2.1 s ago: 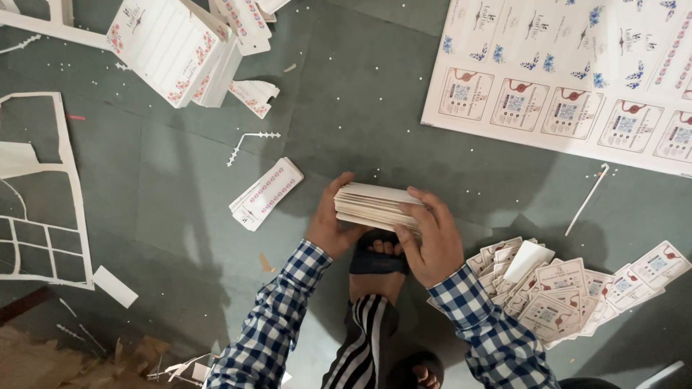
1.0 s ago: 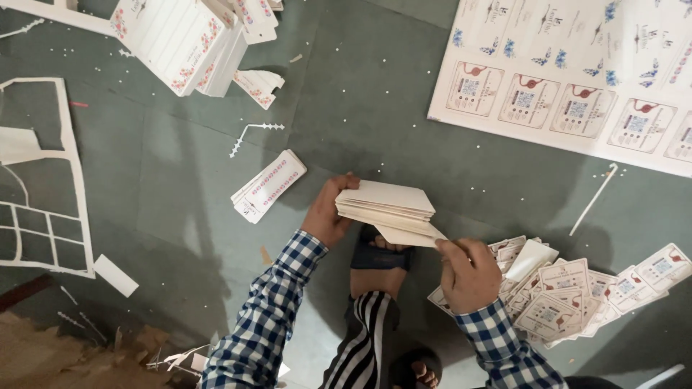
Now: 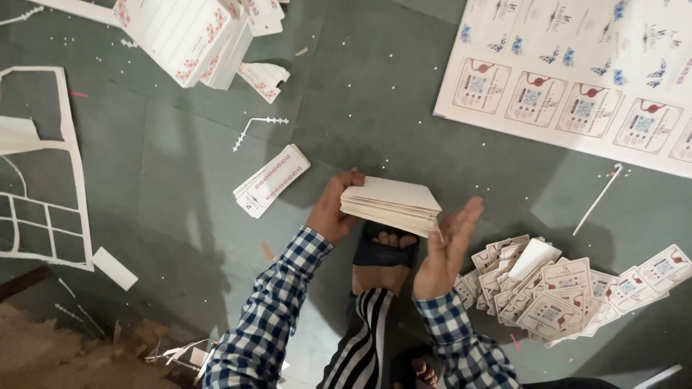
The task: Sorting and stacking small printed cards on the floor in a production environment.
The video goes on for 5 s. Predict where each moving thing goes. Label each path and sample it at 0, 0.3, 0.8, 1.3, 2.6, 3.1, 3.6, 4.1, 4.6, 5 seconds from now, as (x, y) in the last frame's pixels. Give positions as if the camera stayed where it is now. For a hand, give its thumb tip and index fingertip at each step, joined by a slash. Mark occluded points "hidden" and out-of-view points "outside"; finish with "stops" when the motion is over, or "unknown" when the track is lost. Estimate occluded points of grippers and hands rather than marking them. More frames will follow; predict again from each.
stack of floral lined note cards: (390, 205) (391, 205) (391, 206) (391, 201) (405, 189) (410, 190) stops
left hand: (360, 211)/(359, 181) (364, 211)/(362, 180) (363, 206)/(361, 180) (364, 204)/(362, 175) (375, 186)/(381, 161) (381, 187)/(383, 162) (383, 187)/(383, 159) (381, 189)/(383, 161) stops
right hand: (425, 236)/(452, 204) (424, 220)/(450, 189) (421, 220)/(447, 184) (410, 219)/(412, 210) (424, 204)/(429, 202) (435, 207)/(437, 202) (451, 215)/(452, 211) (463, 221)/(459, 214) (463, 217)/(464, 201) (443, 208)/(451, 203)

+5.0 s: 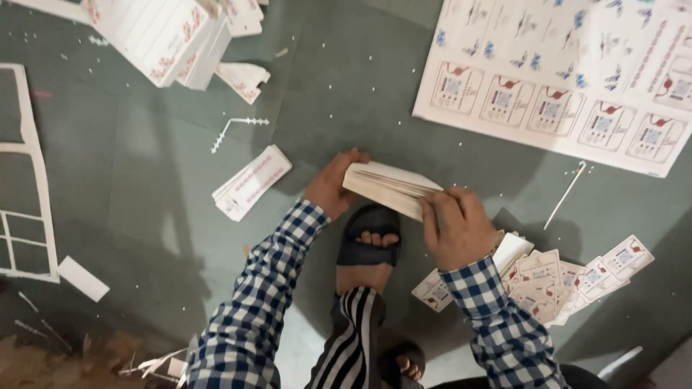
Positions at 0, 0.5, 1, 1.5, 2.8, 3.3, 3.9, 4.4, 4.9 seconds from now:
right hand: (423, 203)/(430, 198) (430, 204)/(426, 198) (461, 208)/(463, 205) (447, 204)/(444, 193) (422, 200)/(443, 193) (453, 190)/(459, 187) (489, 201)/(492, 197) (448, 203)/(448, 185) (424, 197)/(454, 171)

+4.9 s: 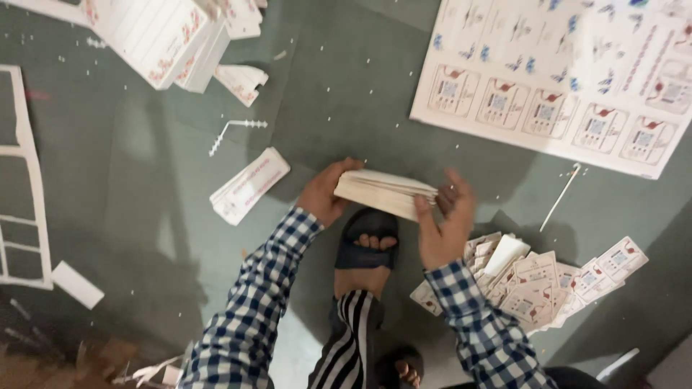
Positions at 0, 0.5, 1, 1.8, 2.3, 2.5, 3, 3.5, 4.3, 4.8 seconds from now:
stack of floral lined note cards: (385, 193) (384, 194) (385, 193) (388, 195) (382, 198) (382, 197) (387, 195) (384, 202) (386, 179) (357, 190)
left hand: (351, 194)/(358, 164) (354, 194)/(355, 163) (356, 195)/(359, 165) (354, 196)/(357, 167) (349, 195)/(353, 168) (349, 196)/(355, 166) (352, 196)/(355, 159) (349, 198)/(349, 167) (346, 201)/(337, 169) (316, 214)/(315, 184)
right hand: (423, 201)/(453, 175) (420, 192)/(428, 187) (419, 194)/(418, 190) (447, 202)/(447, 194) (397, 229)/(421, 180) (425, 198)/(428, 176) (451, 193)/(446, 191) (418, 216)/(419, 179) (398, 211)/(400, 196) (385, 214)/(377, 200)

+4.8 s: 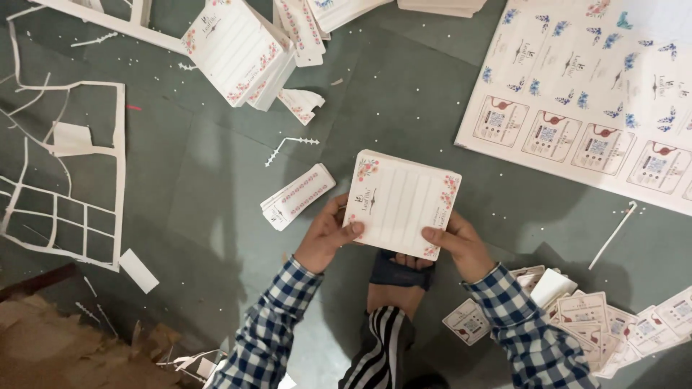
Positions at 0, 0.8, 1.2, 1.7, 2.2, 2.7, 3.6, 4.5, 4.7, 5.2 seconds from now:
stack of floral lined note cards: (401, 205) (240, 52) (251, 65) stops
bunch of small square QR cards: (551, 289) (551, 289) (551, 289) (551, 289) (558, 294) (533, 296) (520, 284) (514, 252) (527, 268) (506, 221)
left hand: (362, 224)/(361, 197) (242, 121)/(225, 91) (308, 146)/(274, 134) (480, 335)/(498, 320) (562, 312)/(576, 271) (533, 315)/(538, 269) (517, 287)/(513, 265) (514, 259)/(505, 229) (527, 271)/(528, 244) (499, 234)/(509, 207)
right hand: (427, 230)/(419, 217) (457, 244)/(451, 236) (435, 216)/(429, 211) (629, 343)/(629, 333) (592, 355)/(601, 347) (554, 345)/(594, 359) (540, 331)/(589, 325) (548, 308)/(563, 291) (550, 289)/(563, 266) (509, 247)/(547, 218)

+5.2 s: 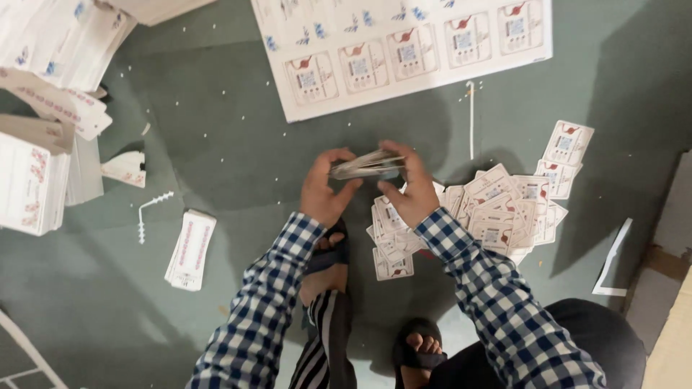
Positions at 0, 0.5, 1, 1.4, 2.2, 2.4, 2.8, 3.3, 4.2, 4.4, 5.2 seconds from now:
bunch of small square QR cards: (369, 166) (366, 180) (357, 177) (351, 178) (355, 174) (347, 175) (349, 175) (351, 168) (448, 222) (426, 246) (435, 230)
left hand: (359, 185)/(349, 158) (355, 190)/(351, 160) (343, 191)/(340, 158) (329, 195)/(337, 167) (334, 185)/(335, 167) (336, 183)/(330, 158) (342, 209)/(351, 158) (338, 181)/(339, 154) (396, 208)/(375, 185) (407, 221)/(385, 194) (357, 207)/(343, 184)
right hand: (380, 189)/(390, 147) (375, 199)/(383, 156) (370, 192)/(369, 156) (367, 191)/(359, 164) (369, 184)/(373, 148) (355, 183)/(357, 158) (353, 188)/(356, 154) (359, 180)/(354, 149) (449, 216)/(456, 199) (433, 240)/(435, 225) (449, 221)/(438, 208)

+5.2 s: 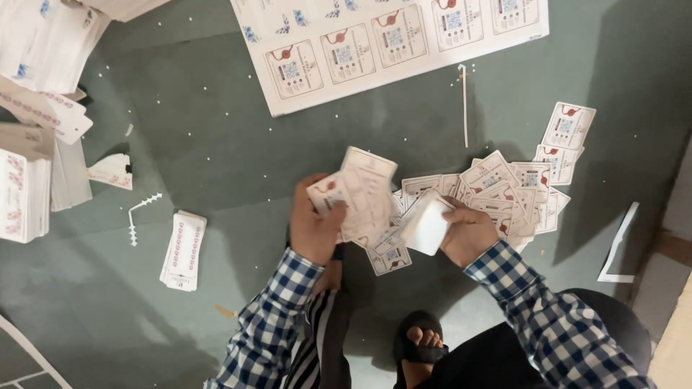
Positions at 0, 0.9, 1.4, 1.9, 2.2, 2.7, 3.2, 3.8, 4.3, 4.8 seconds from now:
bunch of small square QR cards: (428, 224) (350, 178) (348, 184) (344, 183) (342, 185) (345, 184) (342, 182) (345, 169) (192, 150) (307, 203)
left hand: (345, 204)/(330, 180) (339, 192)/(328, 163) (338, 192)/(324, 160) (327, 197)/(327, 169) (329, 196)/(318, 158) (324, 200)/(315, 155) (325, 190)/(323, 169) (333, 193)/(324, 163) (192, 164)/(192, 157) (297, 226)/(291, 211)
right hand: (442, 215)/(432, 201) (353, 201)/(360, 154) (357, 195)/(357, 164) (352, 184)/(356, 166) (365, 172)/(356, 163) (352, 177)/(355, 153) (365, 178)/(357, 155) (374, 164)/(359, 152) (385, 185)/(379, 175) (338, 188)/(307, 163)

